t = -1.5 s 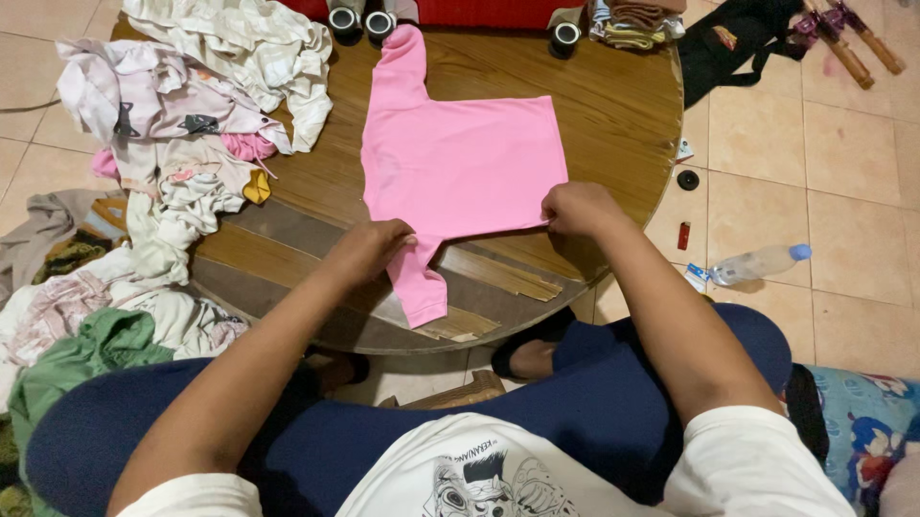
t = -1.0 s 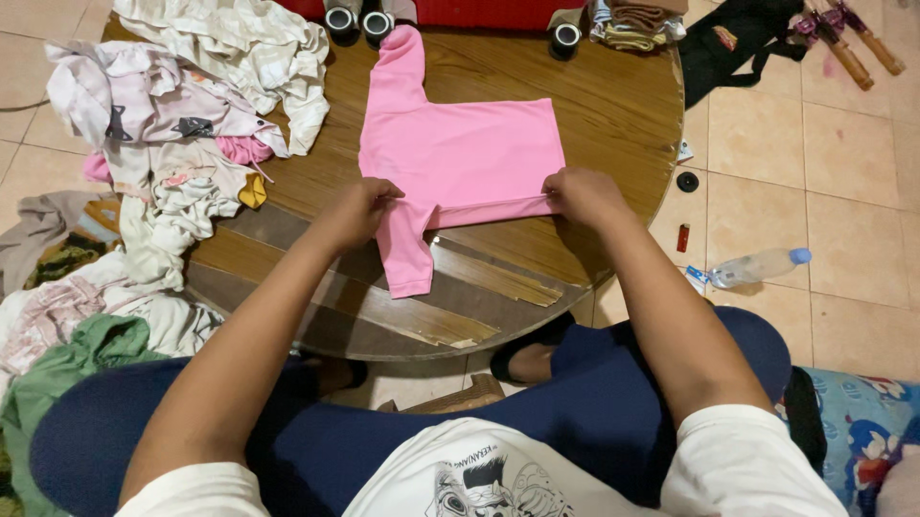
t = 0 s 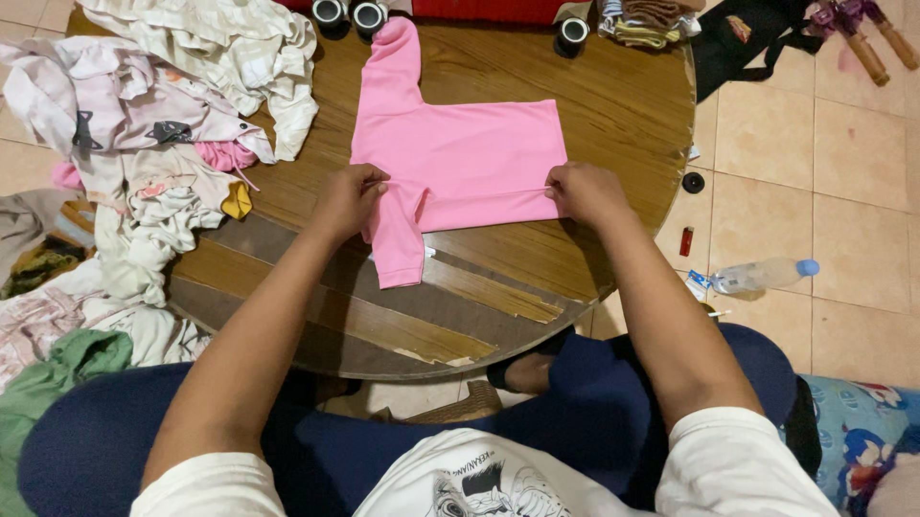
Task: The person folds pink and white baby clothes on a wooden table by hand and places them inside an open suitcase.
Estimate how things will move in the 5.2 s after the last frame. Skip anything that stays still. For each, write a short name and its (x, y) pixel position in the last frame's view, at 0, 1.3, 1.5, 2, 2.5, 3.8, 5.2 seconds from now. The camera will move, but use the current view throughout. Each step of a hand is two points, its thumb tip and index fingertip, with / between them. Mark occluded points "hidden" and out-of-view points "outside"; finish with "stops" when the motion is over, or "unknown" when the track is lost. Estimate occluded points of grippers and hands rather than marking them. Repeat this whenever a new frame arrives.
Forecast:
left hand: (385, 188)/(384, 179) (454, 256)/(453, 212) (452, 258)/(451, 211) (378, 230)/(364, 230) (392, 250)/(388, 262) (381, 230)/(368, 227) (375, 207)/(375, 201)
right hand: (551, 194)/(553, 187) (474, 236)/(488, 189) (505, 217)/(527, 174) (473, 229)/(478, 211) (397, 276)/(392, 249) (465, 97)/(458, 97) (479, 171)/(463, 166)

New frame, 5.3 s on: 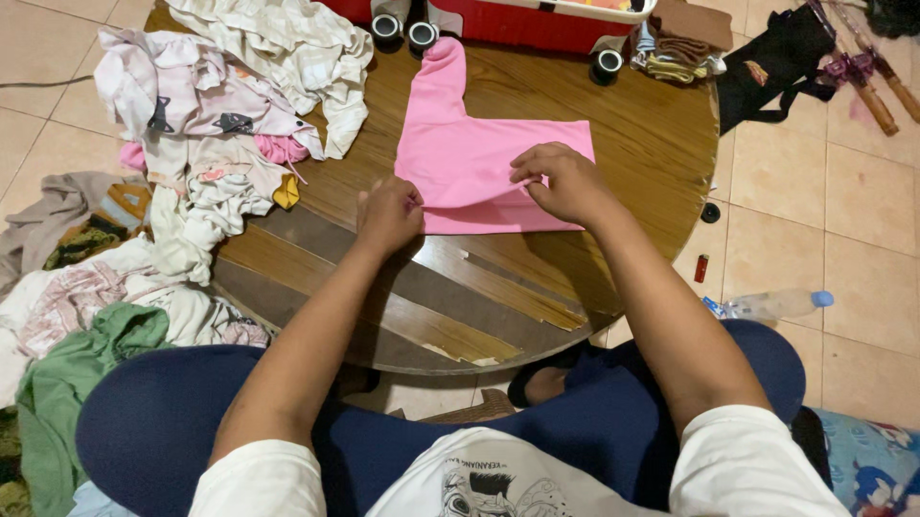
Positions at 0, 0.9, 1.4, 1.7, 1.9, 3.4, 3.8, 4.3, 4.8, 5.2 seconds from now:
pink long-sleeved baby shirt: (493, 174) (495, 173) (495, 171) (494, 172) (492, 170) (489, 172) (498, 205) (501, 211) (496, 215) (494, 216)
left hand: (416, 211)/(417, 205) (420, 219)/(421, 214) (423, 226)/(423, 225) (416, 219)/(417, 215) (389, 184)/(390, 174) (435, 233)/(433, 227) (438, 259)/(440, 255) (431, 182)/(435, 177) (448, 141)/(444, 137) (448, 132)/(441, 127)
right hand: (533, 186)/(518, 182) (549, 219)/(545, 210) (547, 222)/(545, 216) (551, 208)/(553, 203) (543, 190)/(547, 174) (550, 221)/(544, 219) (557, 256)/(554, 252) (588, 189)/(584, 179) (580, 163)/(576, 152) (578, 163)/(578, 155)

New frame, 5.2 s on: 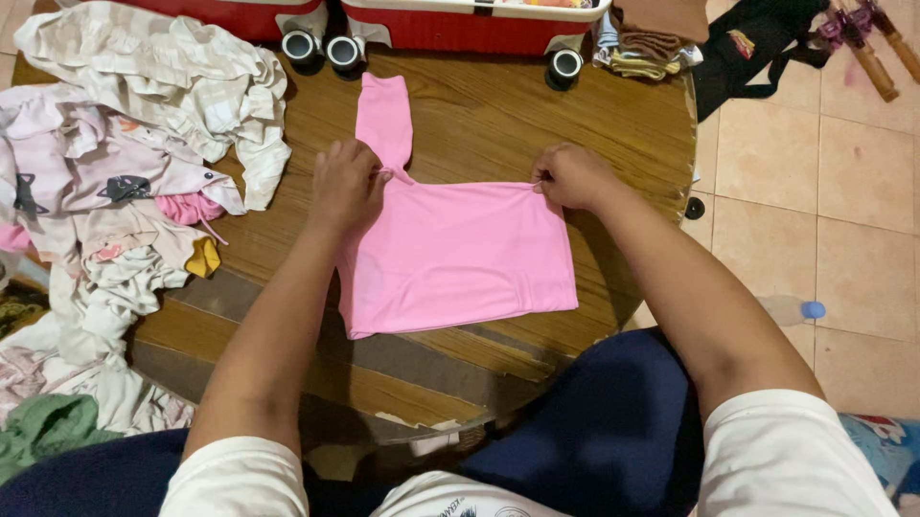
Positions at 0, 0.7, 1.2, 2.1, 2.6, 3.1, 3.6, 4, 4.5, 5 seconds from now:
pink long-sleeved baby shirt: (454, 253) (460, 260) (460, 271) (452, 270) (452, 270) (457, 275) (448, 271) (448, 269) (455, 261) (457, 261)
left hand: (389, 175)/(380, 171) (379, 214)/(383, 208) (385, 271)/(389, 263) (315, 243)/(317, 235) (338, 239)/(333, 220) (339, 243)/(345, 236) (339, 247)/(353, 239) (352, 262)/(361, 248) (353, 248)/(361, 228) (359, 233)/(365, 222)
right hand: (539, 189)/(539, 180) (553, 213)/(547, 204) (547, 244)/(543, 237) (529, 223)/(533, 214) (432, 204)/(429, 189) (391, 201)/(389, 182) (405, 338)/(394, 327) (389, 326)/(385, 313) (484, 213)/(482, 229) (493, 218)/(508, 223)

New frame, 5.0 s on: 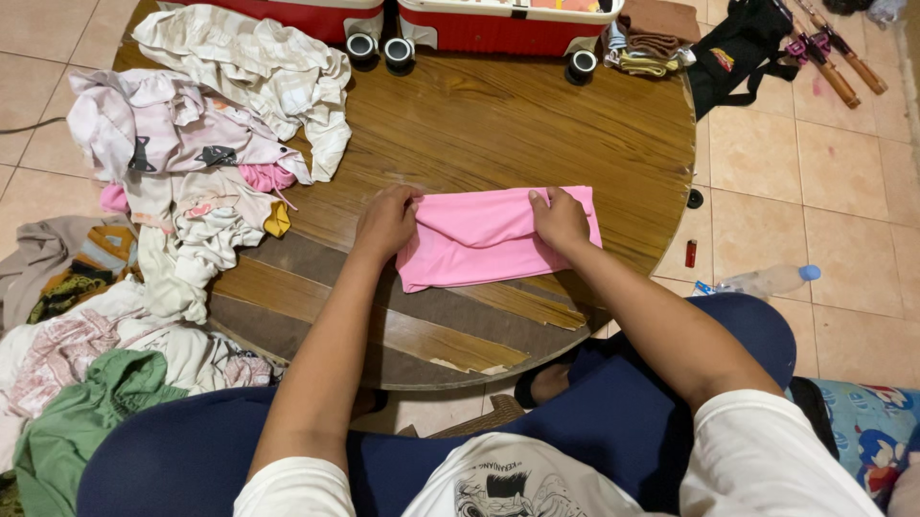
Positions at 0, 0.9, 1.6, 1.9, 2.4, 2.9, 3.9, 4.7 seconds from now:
left hand: (412, 205)/(417, 196) (437, 204)/(430, 179) (472, 233)/(442, 190) (450, 222)/(417, 181) (477, 236)/(466, 201) (455, 227)/(421, 188) (455, 223)/(418, 184) (439, 220)/(407, 185)
right hand: (533, 193)/(544, 200) (522, 202)/(536, 179) (486, 242)/(502, 196) (502, 231)/(524, 188) (478, 250)/(475, 208) (516, 228)/(526, 191) (516, 219)/(527, 183) (511, 219)/(521, 185)

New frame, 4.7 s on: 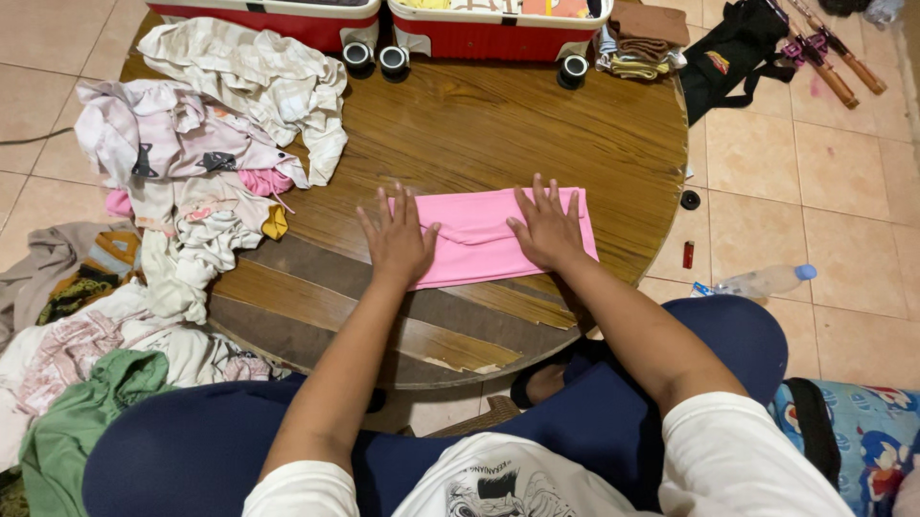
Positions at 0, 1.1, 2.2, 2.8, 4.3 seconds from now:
pink long-sleeved baby shirt: (489, 237) (492, 238) (488, 218) (477, 191) (459, 193)
left hand: (438, 222)/(406, 189) (446, 229)/(420, 193) (434, 262)/(438, 232) (458, 185)/(430, 158) (454, 274)/(454, 269)
right hand: (508, 221)/(519, 187) (534, 212)/(554, 179) (512, 225)/(511, 196) (517, 214)/(521, 199) (503, 264)/(499, 256)

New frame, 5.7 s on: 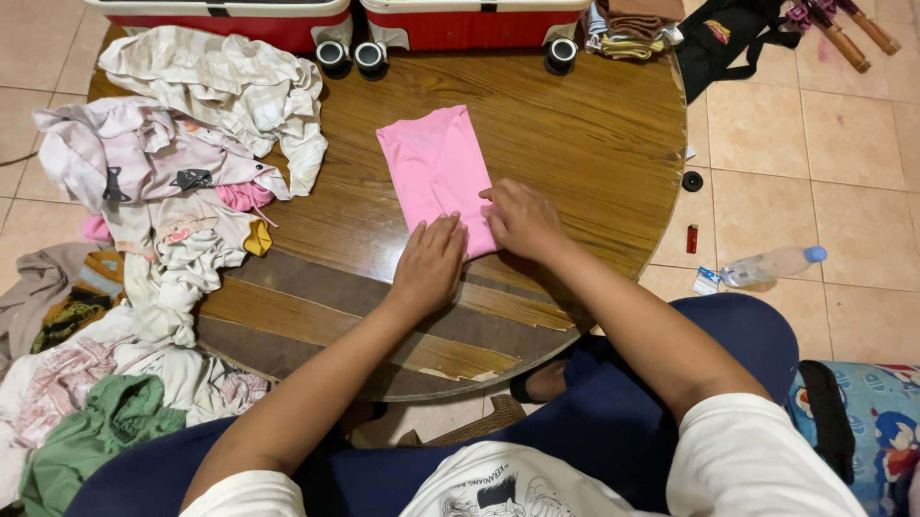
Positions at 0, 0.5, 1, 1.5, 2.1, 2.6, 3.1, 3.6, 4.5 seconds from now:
pink long-sleeved baby shirt: (441, 184) (444, 186) (441, 185) (441, 181) (444, 181) (444, 178) (450, 197) (471, 252) (473, 235)
left hand: (464, 255)/(462, 225) (467, 272)/(453, 225) (471, 274)/(452, 223) (445, 259)/(422, 213) (456, 269)/(442, 224) (442, 261)/(442, 250) (446, 272)/(443, 262) (447, 265)/(446, 258) (425, 221)/(414, 211)
right hand: (485, 211)/(483, 197) (462, 262)/(460, 211) (465, 246)/(468, 197) (479, 230)/(488, 184) (464, 255)/(469, 201) (474, 252)/(466, 229) (478, 253)/(472, 247) (489, 259)/(493, 252) (495, 197)/(503, 189)

